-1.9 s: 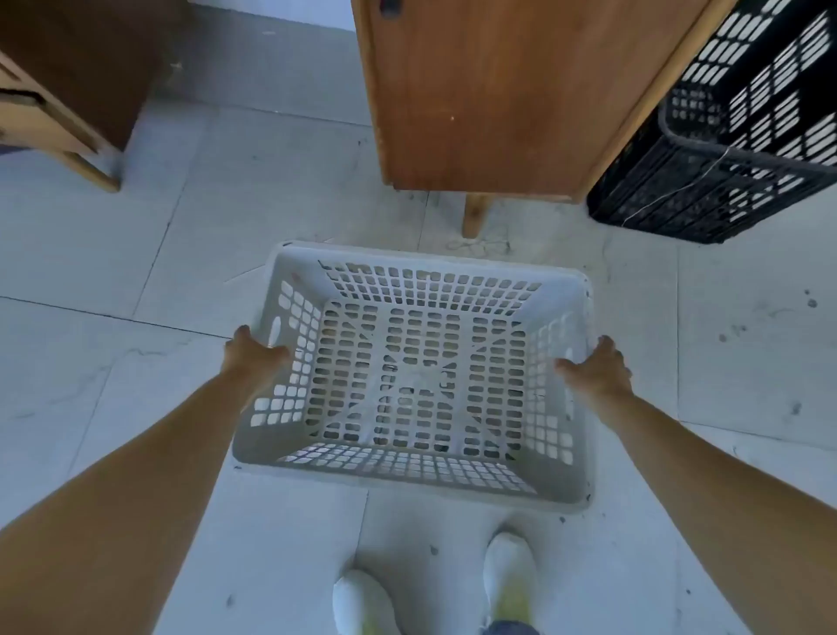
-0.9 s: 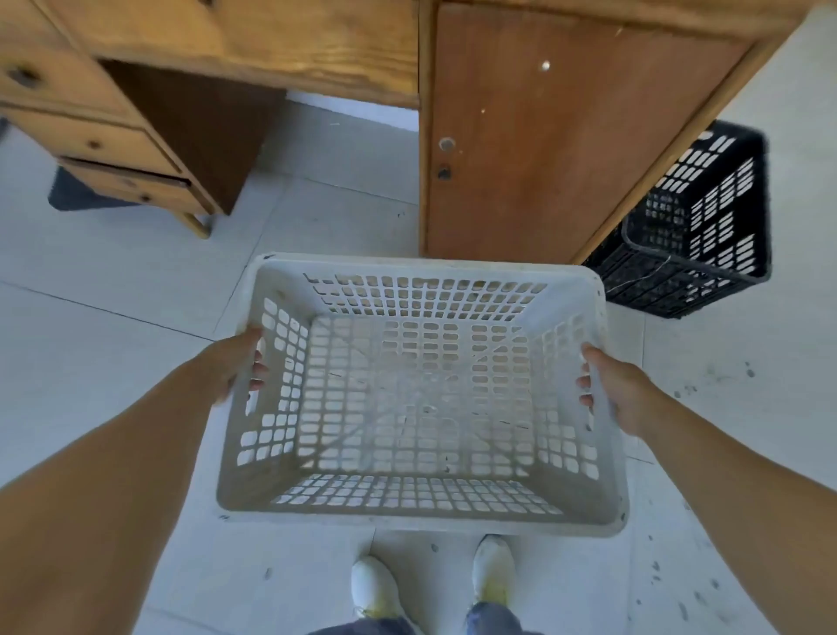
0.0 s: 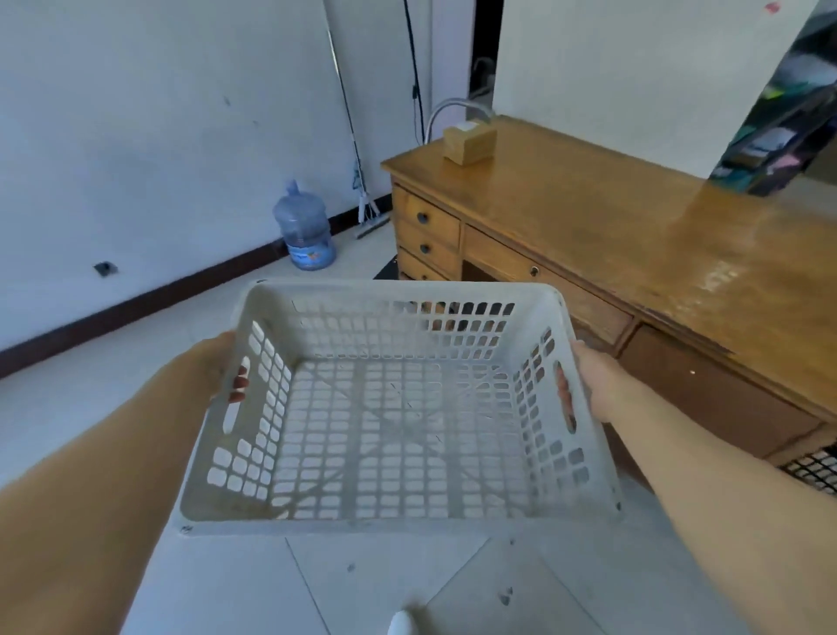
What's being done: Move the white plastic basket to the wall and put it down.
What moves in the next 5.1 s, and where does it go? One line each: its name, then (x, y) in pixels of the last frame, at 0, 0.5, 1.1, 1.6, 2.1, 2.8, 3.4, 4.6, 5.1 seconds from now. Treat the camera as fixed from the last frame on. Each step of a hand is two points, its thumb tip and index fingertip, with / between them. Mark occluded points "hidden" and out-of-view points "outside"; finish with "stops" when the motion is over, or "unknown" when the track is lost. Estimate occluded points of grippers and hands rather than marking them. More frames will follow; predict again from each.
white plastic basket: (400, 411) (133, 418) outside outside outside outside (16, 279) (79, 312) outside
left hand: (257, 341)/(255, 362) outside outside outside outside outside outside (25, 334)/(34, 345) (1, 253)/outside
right hand: (569, 341)/(553, 369) (333, 300)/(336, 314) (199, 245)/(196, 253) (112, 200)/(112, 209) (86, 184)/(85, 189) (64, 204)/(58, 207) (121, 259)/(117, 262) (155, 284)/(160, 294) (50, 231)/(61, 237)

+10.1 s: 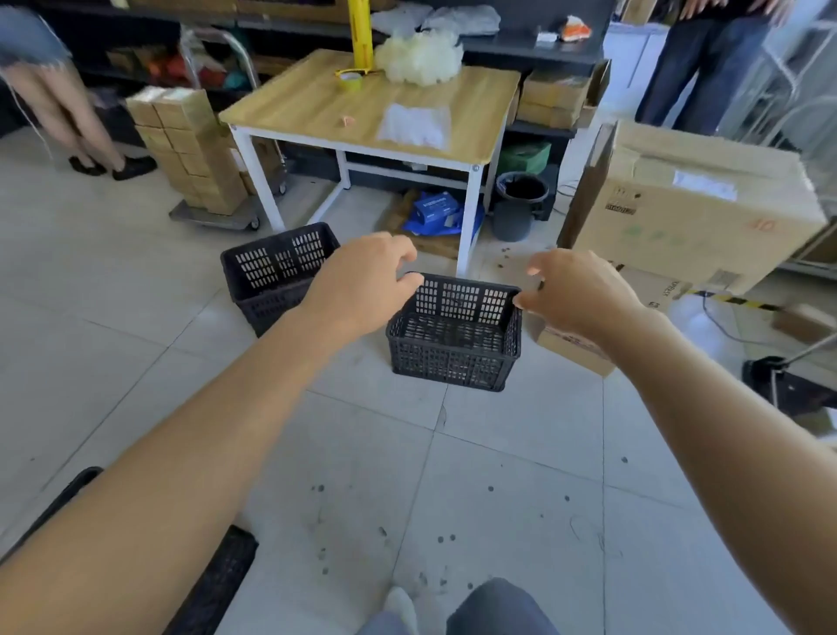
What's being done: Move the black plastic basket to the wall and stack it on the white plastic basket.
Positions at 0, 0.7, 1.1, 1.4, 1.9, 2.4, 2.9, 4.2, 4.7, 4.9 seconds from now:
black plastic basket: (454, 333) (454, 333) (454, 333) (454, 333) (454, 330) (455, 333) (451, 333) (326, 249) (238, 449) outside
left hand: (420, 265)/(414, 248) (427, 211)/(421, 209) (425, 227)/(420, 228) (422, 263)/(413, 263) (403, 306)/(386, 297) (401, 298)/(400, 302) (389, 294)/(394, 303) (153, 258)/(190, 254) unknown
right hand: (519, 289)/(527, 274) (506, 226)/(511, 225) (500, 237)/(509, 236) (502, 276)/(511, 274) (506, 318)/(521, 316) (516, 314)/(514, 321) (515, 298)/(513, 309) (384, 128)/(388, 139) (224, 214)/(239, 226) (143, 343)/(174, 363)

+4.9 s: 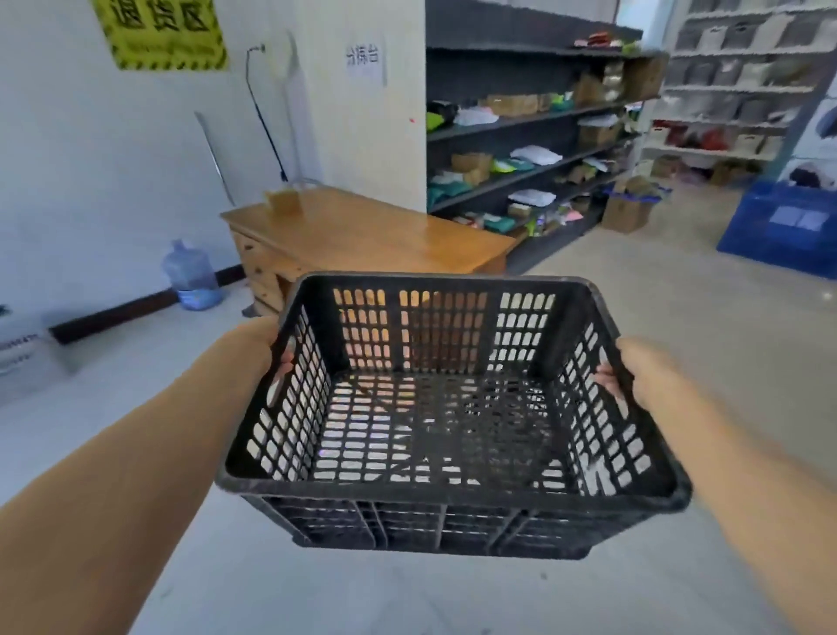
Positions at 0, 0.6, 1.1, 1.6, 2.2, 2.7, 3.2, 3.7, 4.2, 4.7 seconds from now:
black plastic basket: (449, 412) (203, 389) (97, 344) outside outside outside outside outside outside outside
right hand: (624, 349)/(610, 363) (326, 293)/(325, 305) (198, 242)/(199, 256) (97, 229)/(94, 242) (24, 215)/(18, 224) outside outside outside outside outside

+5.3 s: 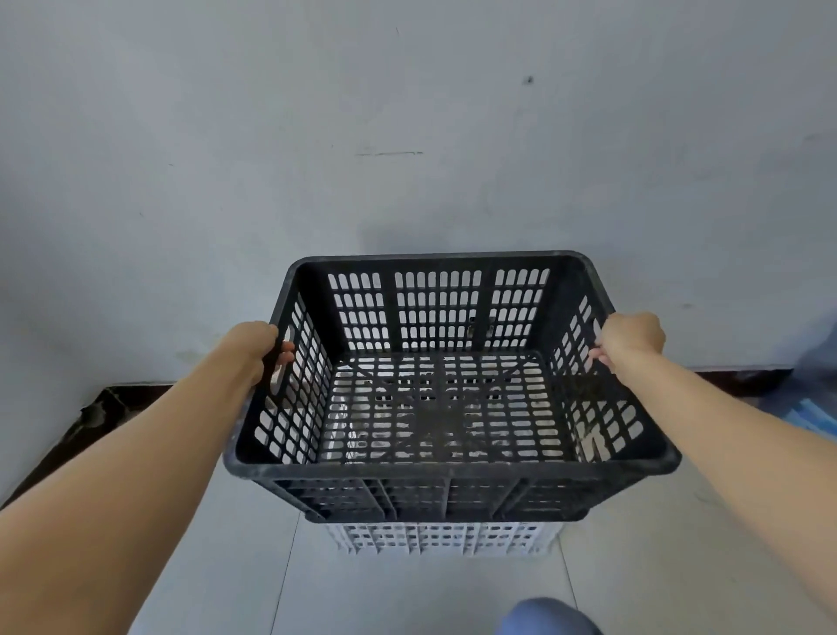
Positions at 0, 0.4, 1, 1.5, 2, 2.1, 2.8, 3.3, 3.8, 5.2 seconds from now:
black plastic basket: (445, 389) (448, 397) (450, 395) (444, 398) (442, 396) (441, 395) (432, 393) (439, 390) (447, 390) (426, 429)
left hand: (273, 334)/(278, 336) (288, 334)/(293, 333) (294, 329)/(301, 328) (270, 405)/(274, 394) (341, 497)/(326, 479) (342, 499)/(323, 478) (335, 494)/(318, 476) (338, 493)/(324, 480) (303, 515)/(316, 485) (413, 421)/(415, 398)
right hand: (618, 320)/(609, 333) (597, 325)/(597, 328) (588, 323)/(582, 328) (626, 377)/(613, 382) (542, 478)/(556, 459) (541, 476)/(554, 461) (532, 474)/(554, 455) (549, 474)/(566, 459) (543, 478)/(560, 472) (464, 429)/(480, 399)

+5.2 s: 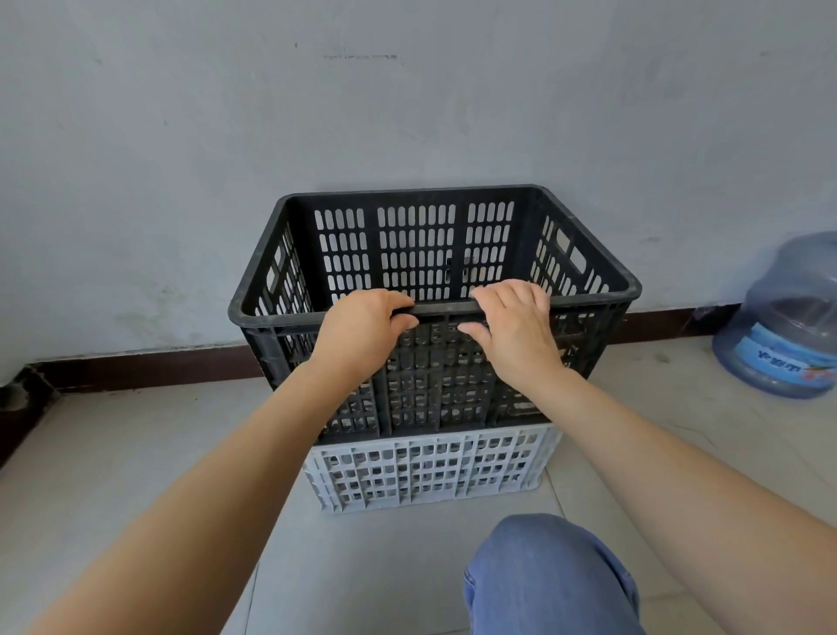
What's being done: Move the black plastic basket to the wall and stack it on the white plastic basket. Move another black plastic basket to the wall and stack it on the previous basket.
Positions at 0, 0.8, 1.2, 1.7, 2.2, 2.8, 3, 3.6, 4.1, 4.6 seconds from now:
black plastic basket: (429, 312) (459, 119) (459, 119) (459, 119) (459, 119) hidden hidden hidden hidden hidden
left hand: (412, 307)/(411, 291) outside unknown
right hand: (464, 325)/(478, 295) (466, 76)/(487, 36) unknown

